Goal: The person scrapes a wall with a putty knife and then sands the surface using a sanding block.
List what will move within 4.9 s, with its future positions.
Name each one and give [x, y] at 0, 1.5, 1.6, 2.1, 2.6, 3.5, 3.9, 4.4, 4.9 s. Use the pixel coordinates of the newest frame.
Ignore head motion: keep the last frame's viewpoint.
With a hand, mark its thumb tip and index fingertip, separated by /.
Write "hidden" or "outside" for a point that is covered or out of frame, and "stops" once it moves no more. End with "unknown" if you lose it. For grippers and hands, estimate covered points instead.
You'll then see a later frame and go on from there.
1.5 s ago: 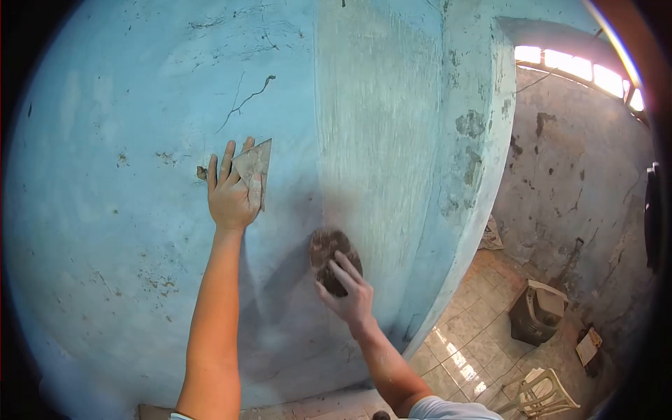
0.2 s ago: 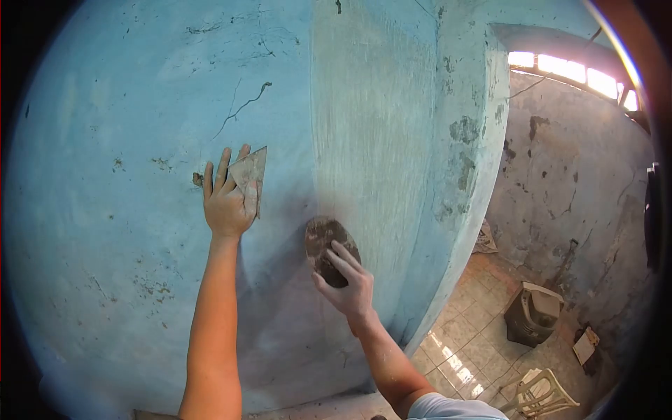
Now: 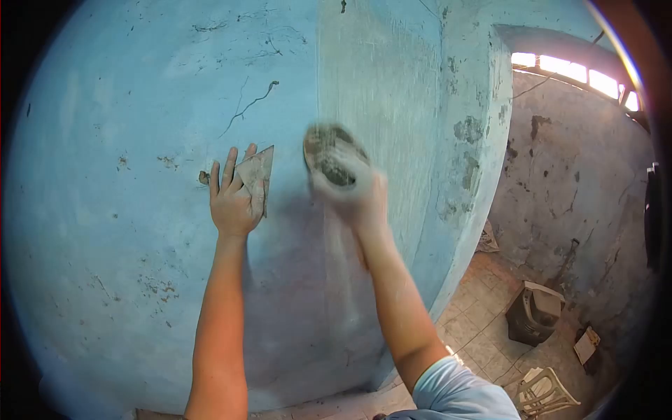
dark oval sanding block: [335, 154] [323, 32] outside [337, 188] [333, 137] [338, 228] [334, 144] outside [326, 55]
right hand: [319, 173]/[332, 149] [307, 44]/[321, 32] [306, 4]/[329, 3] [322, 212]/[334, 187] [318, 157]/[333, 134] [325, 251]/[338, 228] [318, 164]/[334, 141] [310, 7]/[332, 5] [312, 72]/[328, 56]

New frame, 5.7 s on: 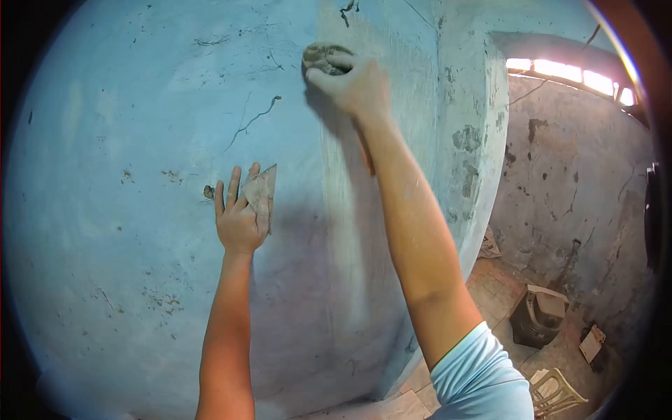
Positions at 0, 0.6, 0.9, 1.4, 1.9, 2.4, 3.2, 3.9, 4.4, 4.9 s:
dark oval sanding block: [328, 60] [333, 73] [326, 8] [342, 236] [364, 374] [351, 377] [339, 311] [341, 333] [341, 218] [340, 311]
right hand: [313, 75]/[329, 62] [314, 87]/[334, 68] [309, 18]/[327, 12] [330, 262]/[340, 236] [361, 377]/[382, 359] [344, 393]/[366, 375] [328, 334]/[364, 305] [331, 354]/[363, 329] [327, 243]/[375, 210] [329, 333]/[366, 304]

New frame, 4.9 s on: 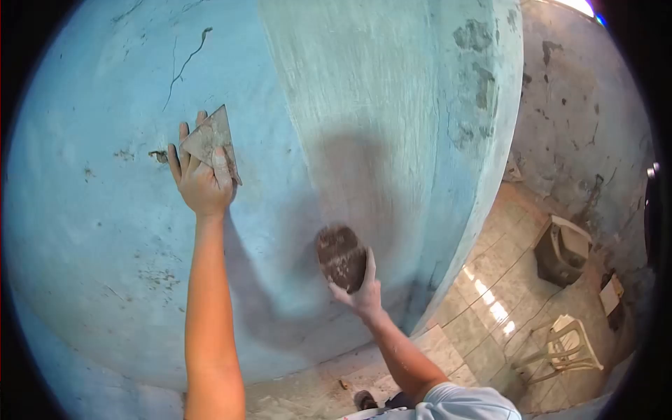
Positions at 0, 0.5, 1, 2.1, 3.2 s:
dark oval sanding block: [341, 257] [283, 40] [342, 251] [328, 213] [310, 143]
right hand: [331, 284]/[371, 246] [262, 80]/[331, 39] [331, 273]/[369, 233] [319, 246]/[365, 198] [298, 184]/[353, 129]

